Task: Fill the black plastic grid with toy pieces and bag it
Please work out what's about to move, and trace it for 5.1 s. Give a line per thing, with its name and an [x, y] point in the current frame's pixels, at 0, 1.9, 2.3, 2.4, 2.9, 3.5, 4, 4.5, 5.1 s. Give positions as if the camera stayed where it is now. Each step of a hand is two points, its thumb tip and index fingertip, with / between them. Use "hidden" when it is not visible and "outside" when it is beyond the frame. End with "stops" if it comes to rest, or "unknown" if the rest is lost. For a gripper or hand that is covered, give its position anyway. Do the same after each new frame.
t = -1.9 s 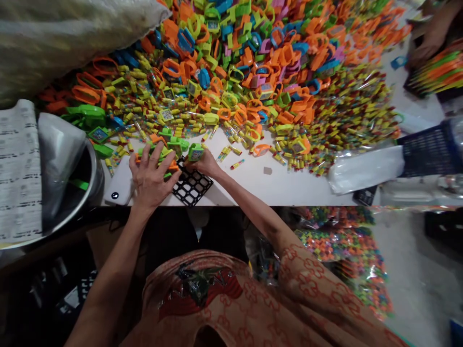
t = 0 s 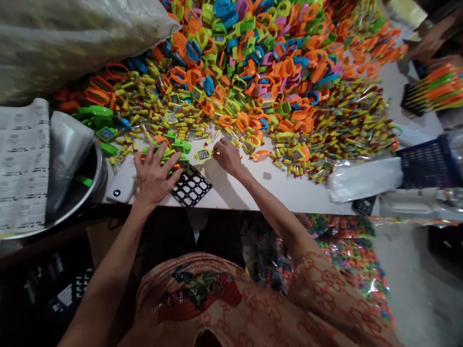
orange toy watch: hidden [209, 141] [219, 155] [215, 163] [186, 178] [179, 175] [179, 175] [179, 175] hidden
yellow toy watch: hidden hidden hidden hidden hidden hidden [227, 149] [218, 146] [182, 171]
right hand: [213, 155]/[209, 154] [192, 149]/[200, 149] [201, 161]/[207, 160] [195, 170]/[199, 167] [179, 183]/[183, 184] [222, 150]/[222, 146] [233, 149]/[230, 143] [209, 162]/[211, 156] [184, 179]/[182, 178]

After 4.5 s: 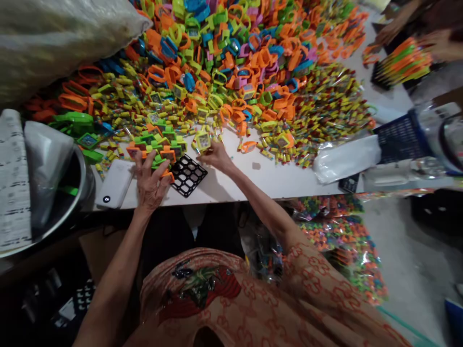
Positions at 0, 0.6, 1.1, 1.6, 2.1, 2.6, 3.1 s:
yellow toy watch: [203, 142] [169, 171] [169, 169] hidden hidden hidden hidden
orange toy watch: hidden hidden [227, 114] [193, 155] [198, 155] [179, 159] [175, 168]
left hand: [167, 176]/[168, 163] [174, 173]/[170, 158] [175, 167]/[173, 160] [176, 167]/[172, 164] [175, 167]/[173, 162] [179, 163]/[177, 150] [176, 169]/[173, 160]
right hand: [197, 158]/[198, 153] [174, 178]/[172, 177] [232, 130]/[228, 129] [180, 171]/[183, 168] [183, 168]/[186, 165] [180, 169]/[178, 168] [222, 109]/[221, 105]

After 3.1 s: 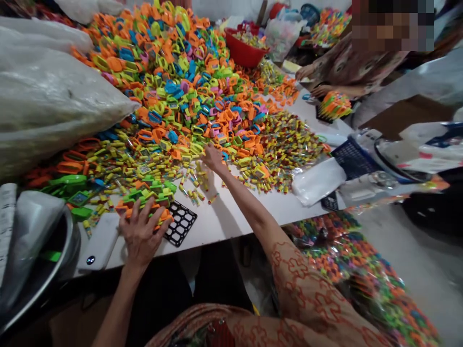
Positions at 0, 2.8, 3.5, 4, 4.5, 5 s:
yellow toy watch: hidden hidden hidden hidden [191, 209] [179, 216]
left hand: [167, 217]/[163, 209] [171, 210]/[171, 202] [162, 209]/[159, 195] [163, 210]/[159, 195] [161, 212]/[154, 196] [156, 219]/[155, 202]
right hand: [205, 156]/[204, 152] [179, 208]/[177, 205] [186, 151]/[182, 149] [211, 165]/[216, 172] [204, 213]/[203, 213] [177, 228]/[181, 225]

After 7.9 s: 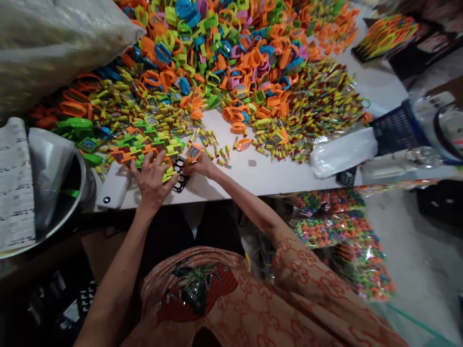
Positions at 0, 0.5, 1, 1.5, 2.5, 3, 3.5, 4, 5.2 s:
orange toy watch: [194, 153] [181, 163] [177, 162] [177, 162] [177, 162] hidden hidden hidden hidden
orange toy watch: hidden hidden [185, 93] [193, 140] [206, 143] [179, 164] [172, 163] [172, 163] hidden
orange toy watch: hidden hidden hidden hidden hidden [198, 143] [198, 143] [204, 138] [178, 161]
left hand: [177, 173]/[170, 168] [178, 171]/[175, 154] [177, 169]/[175, 152] [177, 169]/[176, 154] [179, 177]/[173, 157] [178, 174]/[171, 156] [178, 169]/[174, 154] [174, 172]/[173, 157] [173, 167]/[172, 150]
right hand: [184, 167]/[186, 165] [177, 172]/[180, 174] [198, 114]/[197, 109] [199, 133]/[189, 135] [197, 154]/[199, 145] [178, 174]/[175, 172] [207, 151]/[204, 151] [211, 148]/[212, 145] [180, 170]/[177, 170]

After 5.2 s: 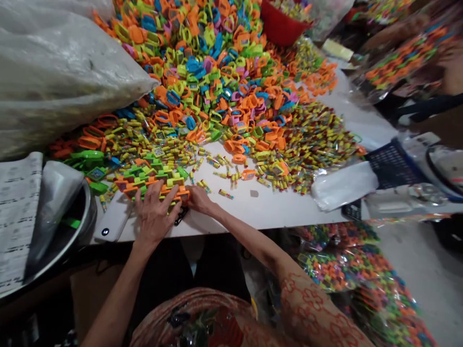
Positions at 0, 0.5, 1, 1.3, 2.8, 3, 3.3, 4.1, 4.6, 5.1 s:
black plastic grid: [181, 212] [181, 212] [181, 212] [181, 212] [181, 212] [181, 212] [181, 212] [181, 198] stops
green toy watch: [215, 134] [215, 134] [216, 134] [198, 175] hidden hidden hidden hidden hidden hidden
orange toy watch: hidden hidden hidden hidden [208, 147] [209, 190] [189, 204] hidden hidden hidden
left hand: [178, 201]/[178, 184] [180, 199]/[182, 183] [183, 201]/[182, 185] [184, 199]/[182, 186] [184, 198]/[184, 182] [179, 198]/[177, 182] [175, 203]/[173, 189] [180, 215]/[186, 202] [174, 213]/[177, 203] [176, 210]/[178, 200]

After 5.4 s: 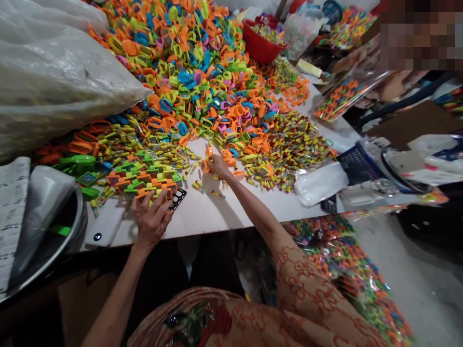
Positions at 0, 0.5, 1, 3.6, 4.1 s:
orange toy watch: [208, 159] [201, 165] [183, 198] [176, 204] [176, 204]
orange toy watch: hidden hidden [213, 152] [194, 183] [198, 187]
right hand: [209, 161]/[208, 161] [209, 162]/[205, 161] [172, 209]/[176, 207] [193, 194]/[196, 191] [187, 199]/[189, 197]

